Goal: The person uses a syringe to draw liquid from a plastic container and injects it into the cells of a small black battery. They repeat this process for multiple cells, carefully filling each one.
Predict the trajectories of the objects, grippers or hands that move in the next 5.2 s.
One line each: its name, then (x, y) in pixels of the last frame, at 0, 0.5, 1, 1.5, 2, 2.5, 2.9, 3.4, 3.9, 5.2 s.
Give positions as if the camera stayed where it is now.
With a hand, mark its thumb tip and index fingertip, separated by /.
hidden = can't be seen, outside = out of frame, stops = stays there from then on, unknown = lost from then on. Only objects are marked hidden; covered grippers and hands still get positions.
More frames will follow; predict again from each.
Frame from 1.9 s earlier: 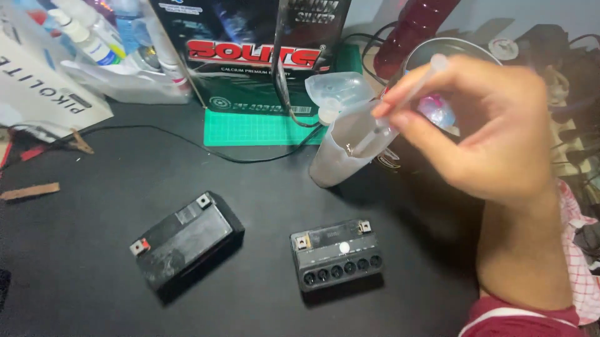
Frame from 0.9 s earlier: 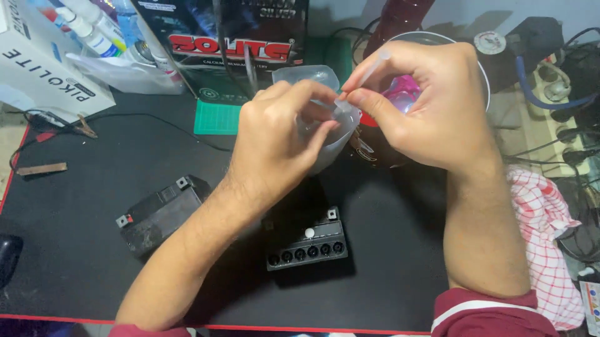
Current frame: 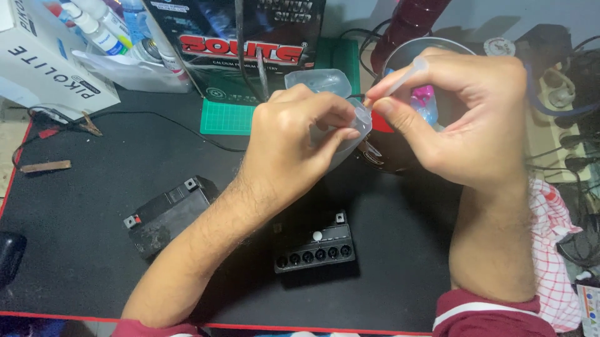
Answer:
clear plastic syringe: (367, 107) (365, 105) (319, 91) (292, 184) (263, 288) (287, 288) (288, 287) (286, 291) (275, 297) (259, 301)
left hand: (350, 130)/(348, 123) (356, 119)/(367, 103) (333, 107)/(338, 106) (132, 141)/(259, 143) (205, 314)/(260, 292) (252, 309)/(283, 299) (257, 306)/(287, 300) (254, 305)/(288, 308) (247, 315)/(275, 316) (231, 317)/(260, 318)
right hand: (372, 91)/(378, 102) (371, 97)/(381, 78) (495, 159)/(514, 102) (367, 243)/(375, 197) (326, 261)/(323, 215) (327, 255)/(324, 215) stops

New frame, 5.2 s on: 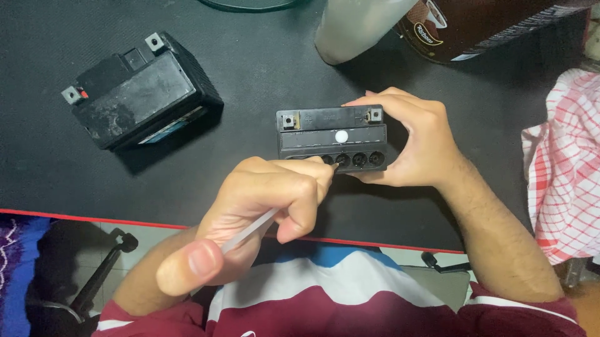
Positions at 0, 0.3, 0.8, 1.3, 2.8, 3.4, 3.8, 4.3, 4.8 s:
clear plastic syringe: (272, 214) (273, 218) (266, 220) (251, 222) (222, 234) (230, 228) (213, 237) (207, 232) (212, 227)
left hand: (221, 246)/(270, 236) (227, 249)/(276, 241) (230, 243)/(274, 246) (206, 256)/(262, 249) (184, 270)/(238, 258) (211, 239)/(248, 254) (183, 261)/(237, 263) (182, 255)/(229, 259) (198, 237)/(233, 253)

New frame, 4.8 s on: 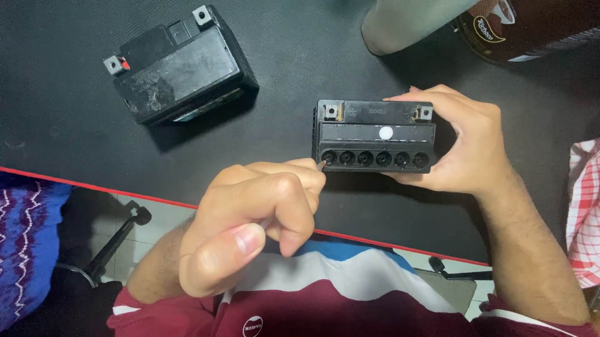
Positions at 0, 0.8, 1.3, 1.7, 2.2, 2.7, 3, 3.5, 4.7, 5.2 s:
left hand: (261, 233)/(282, 250) (270, 261)/(307, 262) unknown
right hand: (379, 163)/(395, 104) (382, 166)/(398, 102) (388, 173)/(405, 101) (394, 169)/(407, 99) (390, 174)/(409, 98) (393, 168)/(410, 96) (393, 168)/(409, 96) (394, 171)/(410, 97) (473, 98)/(468, 86) (464, 102)/(457, 95)

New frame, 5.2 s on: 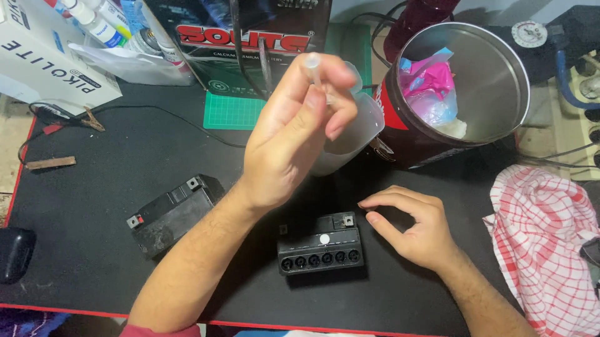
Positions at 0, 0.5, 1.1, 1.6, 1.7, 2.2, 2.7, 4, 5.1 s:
clear plastic syringe: (321, 89) (320, 89) (310, 96) (328, 91) (330, 92) (325, 92) (299, 115) (315, 88) (315, 92)
left hand: (316, 91)/(348, 88) (311, 88)/(350, 99) (289, 80)/(325, 103) (322, 99)/(353, 98) (328, 101)/(357, 111) (321, 97)/(353, 116) (273, 112)/(303, 148) (312, 99)/(338, 114) (318, 105)/(347, 116)
right hand: (369, 211)/(363, 207) (368, 212)/(363, 208) (368, 212)/(363, 209) (367, 212)/(363, 208) (366, 212)/(362, 207) (364, 210)/(360, 202) (349, 274)/(339, 210) (339, 274)/(336, 209) (339, 274)/(337, 209)

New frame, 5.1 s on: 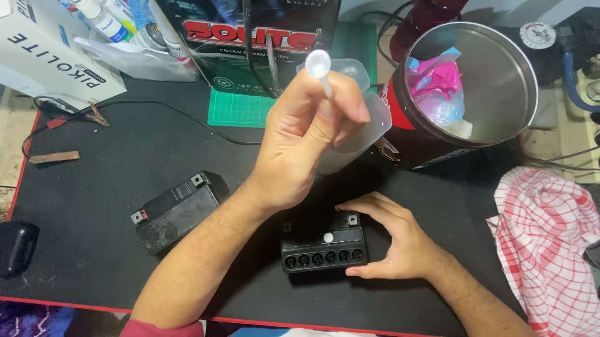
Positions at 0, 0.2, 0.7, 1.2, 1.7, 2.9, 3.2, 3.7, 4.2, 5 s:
clear plastic syringe: (327, 90) (335, 101) (304, 122) (332, 92) (333, 92) (235, 243) outside (305, 323) (321, 320) (305, 326)
left hand: (331, 103)/(358, 115) (319, 104)/(356, 108) (257, 114)/(324, 136) (326, 101)/(350, 121) (333, 107)/(360, 109) outside/(248, 237) outside outside/(311, 331) outside/(325, 333) outside
right hand: (343, 273)/(341, 208) (344, 273)/(341, 208) (342, 274)/(341, 208) (343, 272)/(341, 208) (343, 272)/(341, 208) (342, 273)/(340, 212) (337, 269)/(338, 213) (339, 260)/(338, 211) (340, 258)/(339, 211) (336, 262)/(338, 211)

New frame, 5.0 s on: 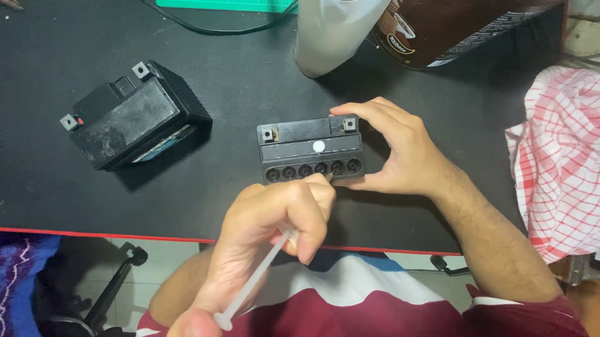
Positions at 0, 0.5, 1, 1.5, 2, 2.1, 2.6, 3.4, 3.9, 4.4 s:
clear plastic syringe: (285, 236) (289, 229) (281, 231) (263, 229) (262, 228) (249, 233) (240, 230) (211, 239) (218, 235) (183, 247)
left hand: (198, 312)/(297, 257) (236, 291)/(300, 248) (225, 284)/(292, 249) (213, 282)/(273, 247) (224, 269)/(273, 248) (199, 278)/(264, 251) (203, 273)/(254, 245) (174, 274)/(224, 248) (205, 250)/(235, 244) (152, 275)/(199, 252)

